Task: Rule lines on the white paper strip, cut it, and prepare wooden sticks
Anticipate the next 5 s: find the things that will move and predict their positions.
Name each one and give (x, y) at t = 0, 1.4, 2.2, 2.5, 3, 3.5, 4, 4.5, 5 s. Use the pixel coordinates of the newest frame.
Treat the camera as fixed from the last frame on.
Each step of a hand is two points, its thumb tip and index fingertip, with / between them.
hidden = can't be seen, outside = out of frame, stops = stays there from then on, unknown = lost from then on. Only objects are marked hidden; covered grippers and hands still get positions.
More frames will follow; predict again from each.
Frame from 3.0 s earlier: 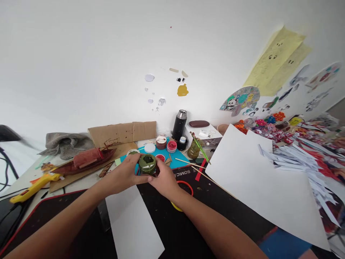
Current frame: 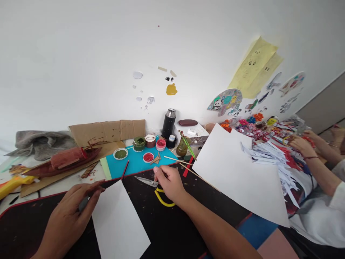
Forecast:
long wooden stick: (178, 160) (178, 160) (178, 160) (183, 173) (173, 167) (172, 166) (172, 167) (172, 168) (159, 189)
teal paper sheet: (139, 160) (139, 160) (139, 160) (139, 160) (139, 160) (139, 160) (139, 160) (139, 160) (144, 154)
left hand: (99, 192)/(103, 186) (153, 165)/(151, 168) (174, 159)/(172, 154) (176, 159)/(172, 154) (171, 160)/(170, 154) (177, 159)/(169, 153) (173, 158)/(170, 154) (174, 160)/(168, 156) (169, 157)/(167, 155)
right hand: (154, 167)/(156, 182) (184, 182)/(181, 187) (183, 188)/(179, 192) (183, 185)/(179, 189) (180, 170)/(177, 169) (180, 167)/(176, 166) (179, 167)/(177, 165) (178, 168)/(176, 167) (178, 165)/(175, 165)

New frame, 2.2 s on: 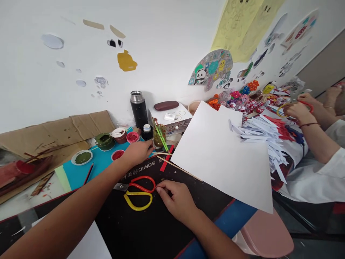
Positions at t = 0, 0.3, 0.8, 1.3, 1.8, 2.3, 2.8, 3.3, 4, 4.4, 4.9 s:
long wooden stick: (163, 154) (166, 165) (155, 159) (153, 159) (153, 159) (154, 161) (139, 186) (127, 189) (131, 189) stops
left hand: (153, 152)/(151, 146) (154, 152)/(150, 147) (149, 153)/(148, 146) (155, 151)/(148, 146) (151, 151)/(149, 147) (153, 153)/(147, 148) (146, 150)/(145, 148) (144, 148)/(144, 146) (147, 149)/(146, 146) stops
right hand: (157, 188)/(153, 192) (158, 185)/(154, 189) (155, 168)/(152, 166) (154, 164)/(152, 162) (155, 162)/(154, 159) (154, 164)/(155, 162) (154, 161)/(152, 159) (148, 156)/(147, 154) (147, 146)/(148, 146) stops

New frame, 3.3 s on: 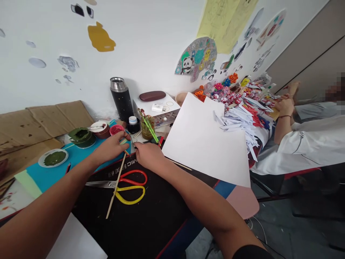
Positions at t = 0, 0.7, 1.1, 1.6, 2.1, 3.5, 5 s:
teal paper sheet: (80, 157) (71, 158) (70, 160) (70, 159) (70, 159) (75, 159) (70, 161)
right hand: (137, 150)/(135, 147) (135, 140)/(135, 139) (138, 140)/(137, 139) (136, 140)/(135, 139) (135, 139)/(134, 140) (138, 156)/(135, 153) (146, 158)/(149, 159)

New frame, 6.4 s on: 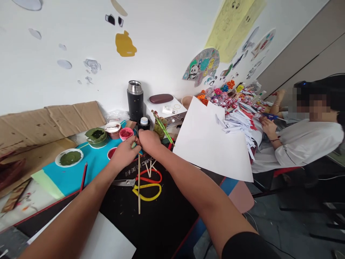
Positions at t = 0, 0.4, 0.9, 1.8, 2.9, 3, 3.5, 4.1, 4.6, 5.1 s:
left hand: (144, 144)/(141, 142) (144, 144)/(141, 141) (144, 144)/(141, 140) (143, 142)/(141, 138) (140, 144)/(136, 147) (140, 143)/(136, 146) (135, 149)/(132, 150) (135, 150)/(133, 151) stops
right hand: (141, 136)/(141, 136) (143, 136)/(142, 136) (146, 143)/(146, 142) (165, 152)/(165, 153) (146, 148)/(143, 150) (143, 148)/(141, 150) (144, 146)/(140, 147) (139, 144)/(136, 146) (146, 145)/(146, 145) (144, 146)/(145, 145)

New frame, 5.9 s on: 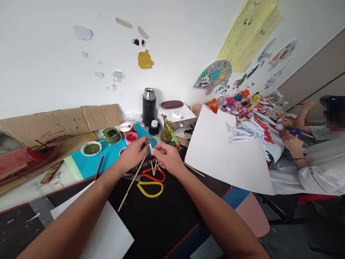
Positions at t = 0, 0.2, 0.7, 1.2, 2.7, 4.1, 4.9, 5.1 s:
long wooden stick: (132, 183) (134, 185) (131, 195) stops
small pale wooden stick piece: (151, 149) (149, 150) (136, 161) (105, 175) (111, 180) (114, 176) (111, 172) (113, 176)
left hand: (154, 144)/(154, 141) (148, 141)/(149, 149) (133, 158)/(128, 161) (98, 178)/(101, 185) (107, 184)/(105, 184) (112, 178)/(112, 178) (113, 180)/(114, 178) (115, 181)/(117, 179)
right hand: (150, 150)/(154, 153) (147, 152)/(152, 156) (135, 164)/(136, 167) (107, 167)/(114, 176) (111, 170)/(120, 177) (116, 168)/(125, 174) (111, 172)/(114, 169) (110, 172)/(115, 171)

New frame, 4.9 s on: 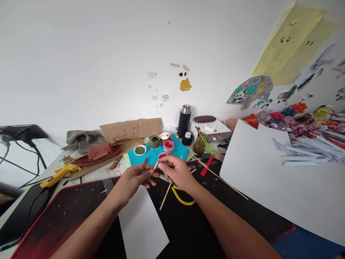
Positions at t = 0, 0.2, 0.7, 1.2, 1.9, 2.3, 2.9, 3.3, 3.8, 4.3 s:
small pale wooden stick piece: (156, 165) (157, 170) (156, 171) (150, 164) (121, 173) (124, 188) (120, 186) (129, 176) (161, 163) (161, 163)
left hand: (159, 170)/(157, 172) (160, 172)/(158, 174) (160, 173)/(158, 174) (154, 167)/(150, 169) (126, 174)/(123, 177) (126, 191)/(123, 192) (124, 188)/(121, 191) (134, 179)/(128, 182) (166, 169)/(158, 170) (167, 164)/(160, 170)
right hand: (157, 164)/(157, 165) (156, 165)/(158, 167) (156, 168)/(155, 169) (161, 159)/(158, 163) (161, 160)/(158, 164) (157, 164)/(156, 168) (155, 168)/(154, 172) (156, 165)/(153, 168) (161, 160)/(159, 163) (161, 160)/(160, 162)

